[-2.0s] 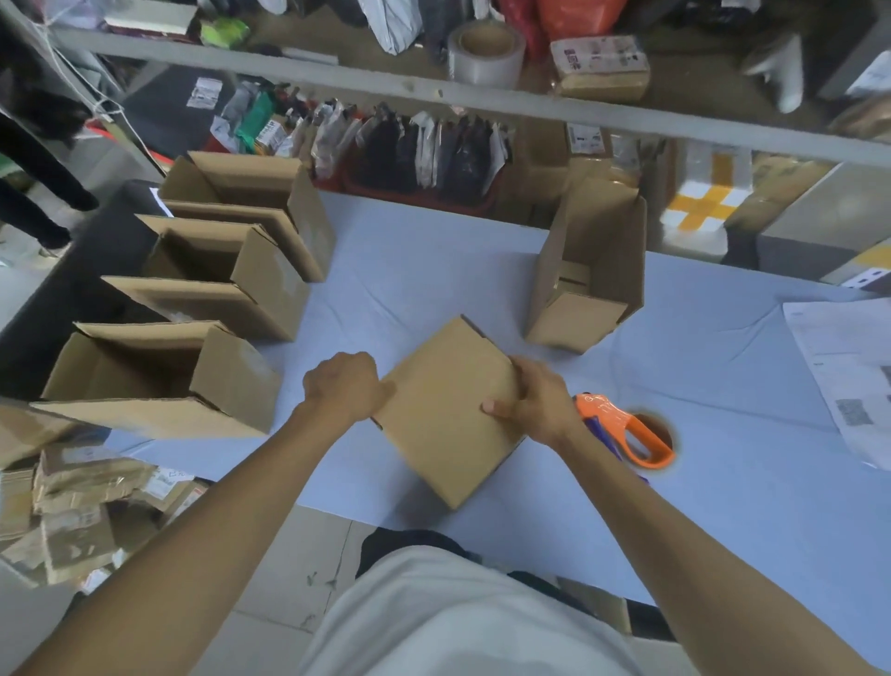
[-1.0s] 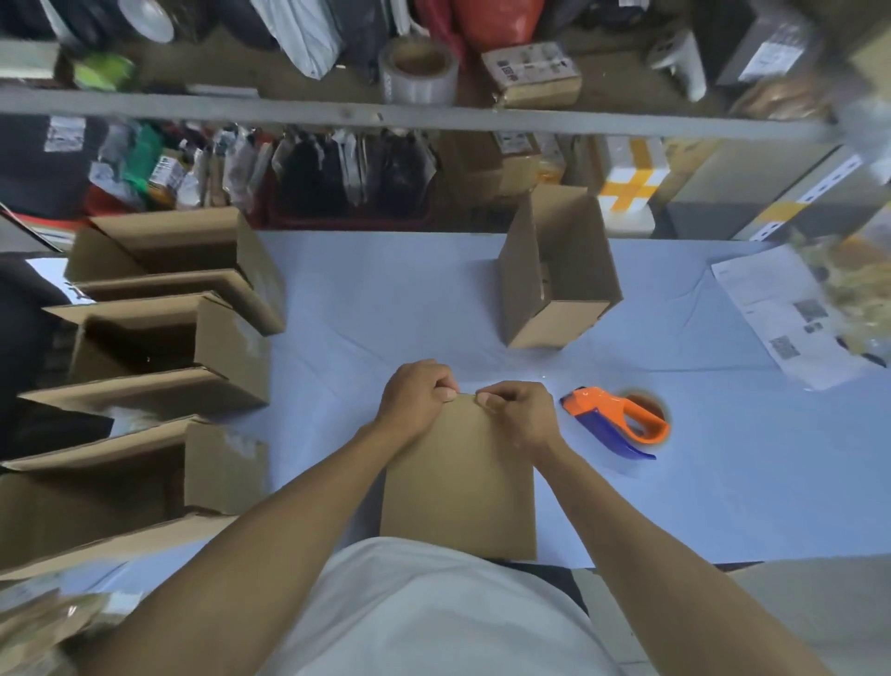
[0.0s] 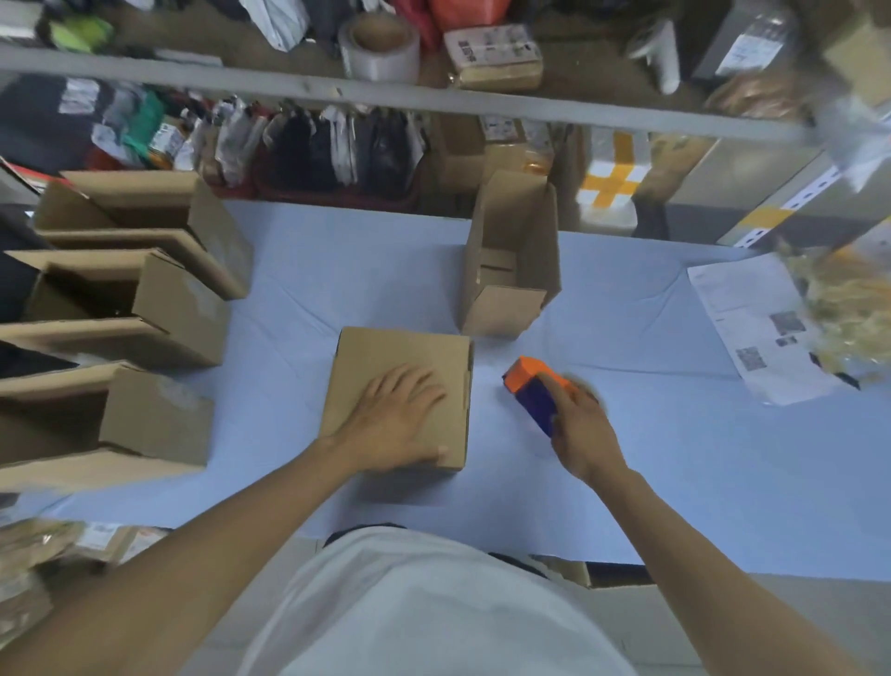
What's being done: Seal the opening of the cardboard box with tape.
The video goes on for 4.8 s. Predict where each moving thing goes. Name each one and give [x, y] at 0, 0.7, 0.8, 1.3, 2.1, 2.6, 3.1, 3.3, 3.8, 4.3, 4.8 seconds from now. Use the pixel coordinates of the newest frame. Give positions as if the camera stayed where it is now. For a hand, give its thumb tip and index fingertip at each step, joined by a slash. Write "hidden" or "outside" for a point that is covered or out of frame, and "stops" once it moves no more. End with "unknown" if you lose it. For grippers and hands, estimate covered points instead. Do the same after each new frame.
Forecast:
orange and blue tape dispenser: [546, 392] [505, 386] [504, 380] [502, 375] [532, 393] [514, 396] [530, 389] [530, 389] [519, 389] [526, 400] [529, 408]
left hand: [445, 446]/[441, 383] [464, 369]/[473, 369] [463, 366]/[470, 364] [465, 368]/[473, 361] [433, 373]/[429, 377] [483, 378]/[461, 380] [458, 361]/[464, 377] [484, 368]/[485, 381] [480, 382]/[492, 380] [455, 393]/[469, 391] [422, 385]/[430, 391]
right hand: [560, 424]/[544, 371] [502, 419]/[505, 365] [500, 415]/[503, 359] [495, 411]/[497, 350] [542, 418]/[530, 370] [514, 409]/[513, 384] [538, 420]/[534, 374] [534, 422]/[530, 371] [517, 425]/[517, 369] [528, 433]/[523, 385] [531, 436]/[529, 397]

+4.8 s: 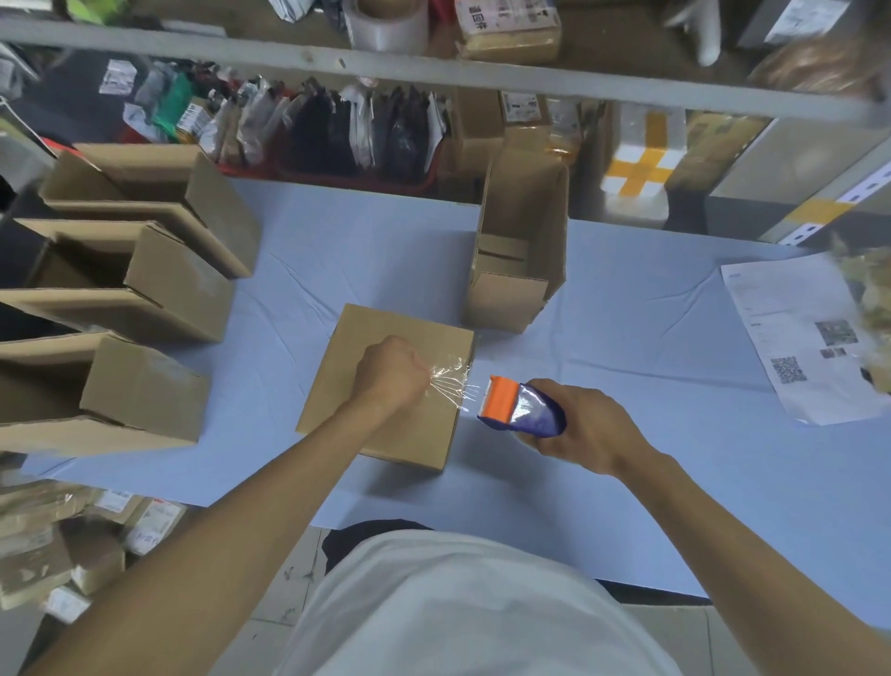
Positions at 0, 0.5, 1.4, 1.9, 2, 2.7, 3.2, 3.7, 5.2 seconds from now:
brown cardboard box: [388, 386] [393, 387] [394, 390] [394, 390] [394, 390] [394, 390] [394, 390] [398, 394] [359, 403]
orange and blue tape dispenser: [523, 407] [530, 420] [519, 408] [527, 431] [528, 434] [506, 434] [540, 457] [505, 453] [540, 415]
left hand: [409, 376]/[418, 382] [479, 385]/[445, 383] [474, 384]/[488, 387] [477, 408]/[484, 406] [475, 413]/[487, 412] [449, 416]/[449, 410] [424, 412]/[411, 413] [465, 417]/[432, 418] [345, 371]/[355, 361]
right hand: [522, 438]/[524, 395] [530, 438]/[530, 413] [508, 448]/[517, 382] [514, 468]/[523, 406] [514, 472]/[521, 410] [497, 468]/[504, 408] [543, 488]/[541, 435] [508, 485]/[512, 440] [386, 366]/[384, 342]

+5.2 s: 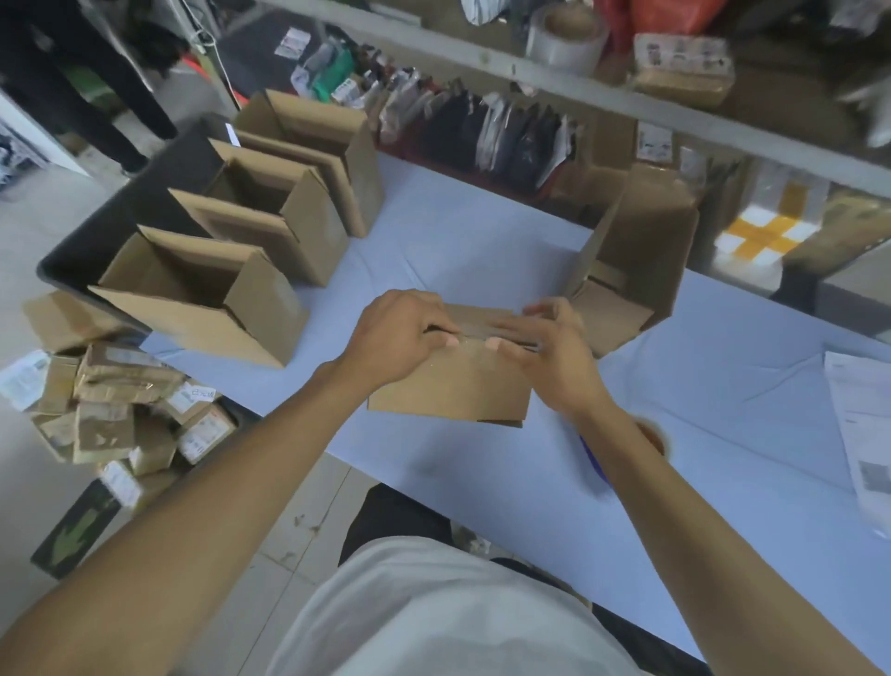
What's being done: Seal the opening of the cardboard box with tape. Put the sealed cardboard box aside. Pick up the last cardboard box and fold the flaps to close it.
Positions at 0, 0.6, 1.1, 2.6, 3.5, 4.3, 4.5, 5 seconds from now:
brown cardboard box: [454, 369] [445, 327] [456, 310] [445, 212] [430, 212] stops
brown cardboard box: [629, 265] [629, 265] [629, 265] [629, 265] [605, 271] [492, 358] [459, 370] [470, 377]
left hand: [452, 337]/[462, 331] [443, 278]/[440, 282] [435, 250]/[433, 258] [421, 184]/[410, 140] [584, 292]/[602, 209] [486, 342]/[473, 278] [456, 384]/[473, 299] [496, 402]/[529, 359]
right hand: [490, 343]/[491, 322] [470, 281]/[466, 271] [494, 266]/[522, 262] [484, 209]/[525, 189] [634, 327]/[628, 298] [546, 359]/[574, 354] [499, 396]/[527, 382] [604, 467]/[615, 427]

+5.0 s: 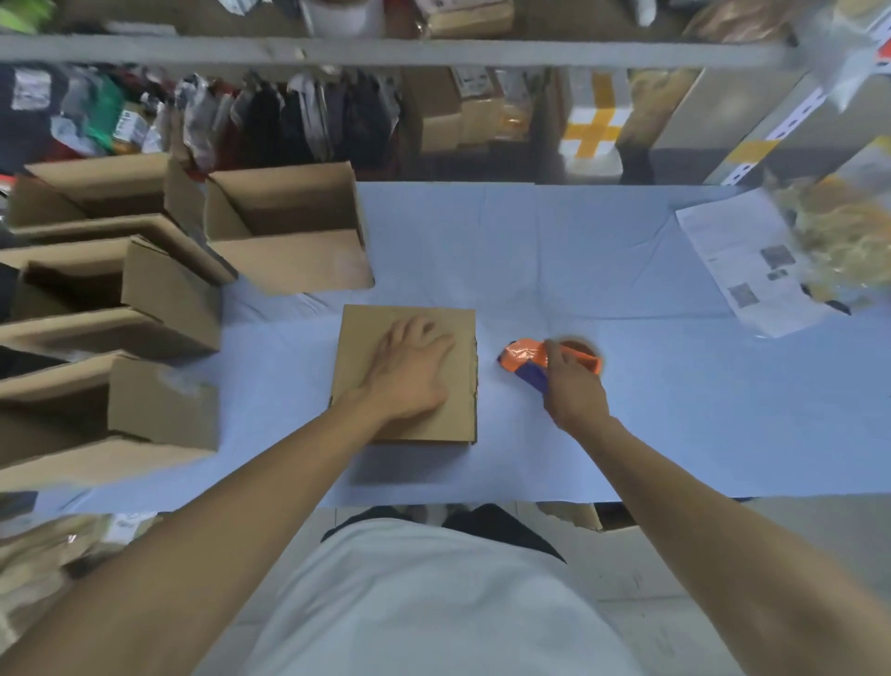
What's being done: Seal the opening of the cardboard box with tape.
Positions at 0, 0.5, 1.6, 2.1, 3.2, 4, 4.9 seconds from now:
orange and blue tape dispenser: [548, 362] [537, 346] [517, 345] [533, 350] [527, 362] stops
left hand: [439, 384]/[451, 331] [487, 321]/[498, 331] [456, 334]/[461, 325] [442, 344]/[445, 343] [487, 345]/[494, 350] [477, 353]/[486, 349] [476, 363]/[477, 353]
right hand: [553, 391]/[547, 353] [524, 378]/[537, 334] [530, 379]/[528, 340] [550, 379]/[548, 349] [537, 396]/[533, 359] [523, 394]/[517, 351] [518, 394]/[515, 352]

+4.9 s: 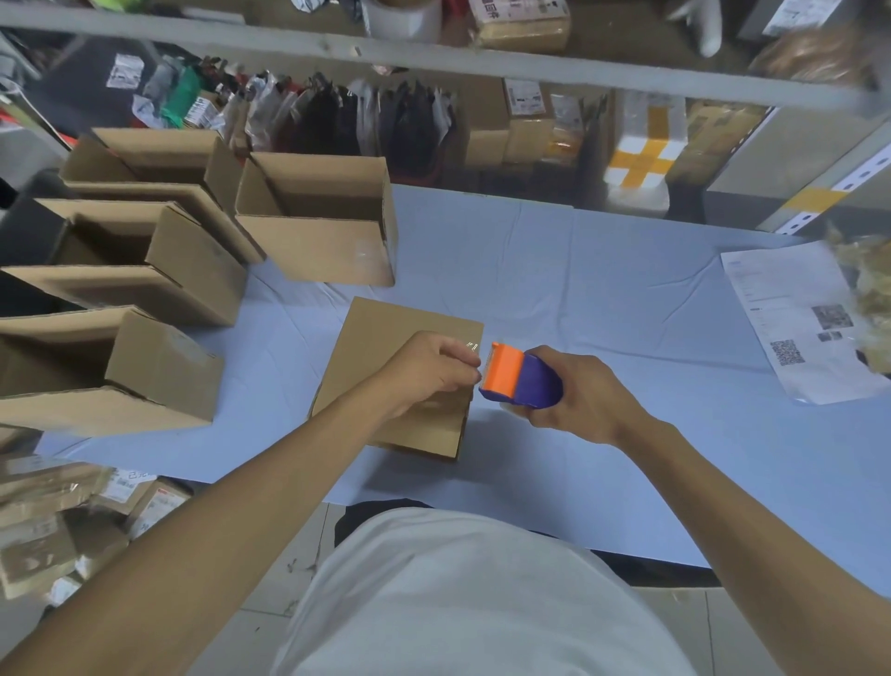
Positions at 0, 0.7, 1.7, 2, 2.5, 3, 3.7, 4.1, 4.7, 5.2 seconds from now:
orange and blue tape dispenser: [522, 378] [508, 384] [535, 393] [524, 408] [528, 392] [528, 391] [529, 391] [542, 402] [513, 415] [517, 423]
left hand: [476, 374]/[479, 364] [460, 369]/[468, 372] [420, 363]/[394, 358] [489, 379]/[447, 370] [448, 373]/[475, 385] [489, 372]/[498, 374] [488, 388]/[497, 382] [445, 379]/[443, 384] [433, 387]/[413, 374] [491, 387]/[449, 389]
right hand: [515, 414]/[519, 368] [510, 421]/[511, 375] [552, 423]/[555, 389] [522, 424]/[533, 401] [539, 426]/[548, 397] [535, 429]/[531, 383] [533, 428]/[529, 382] [555, 437]/[552, 397] [522, 447]/[525, 411] [518, 446]/[526, 420]

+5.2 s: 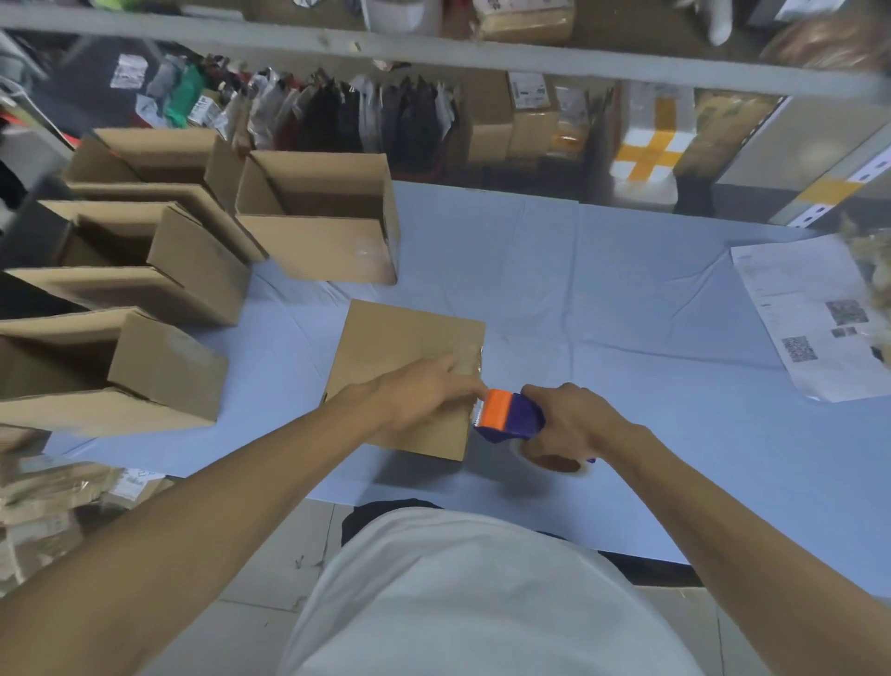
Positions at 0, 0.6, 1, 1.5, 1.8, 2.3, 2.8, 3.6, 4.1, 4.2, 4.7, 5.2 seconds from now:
brown cardboard box: [405, 378] [394, 382] [389, 377] [354, 359] [361, 404] [354, 382] [338, 368] [355, 365] [345, 399] [338, 401] [346, 417] [348, 412]
orange and blue tape dispenser: [521, 422] [556, 435] [537, 384] [539, 403] stops
left hand: [493, 387]/[451, 388] [482, 394]/[454, 390] [471, 407]/[460, 410] [375, 413]/[385, 414] [325, 359]/[342, 351] [355, 330]/[351, 333] [328, 310]/[325, 319] [318, 346]/[296, 296] [333, 362]/[314, 335] [333, 366]/[322, 304] [363, 336]/[362, 341] [362, 334]/[359, 338]
right hand: [522, 446]/[530, 419] [544, 457]/[555, 433] [527, 410]/[532, 368] [451, 378]/[419, 334] [378, 347]/[373, 332] [364, 326]/[362, 321] [344, 315]/[364, 314] [393, 358]/[452, 314] [391, 344]/[399, 367] [379, 346]/[384, 365] [370, 341]/[366, 343] [393, 344]/[390, 344]

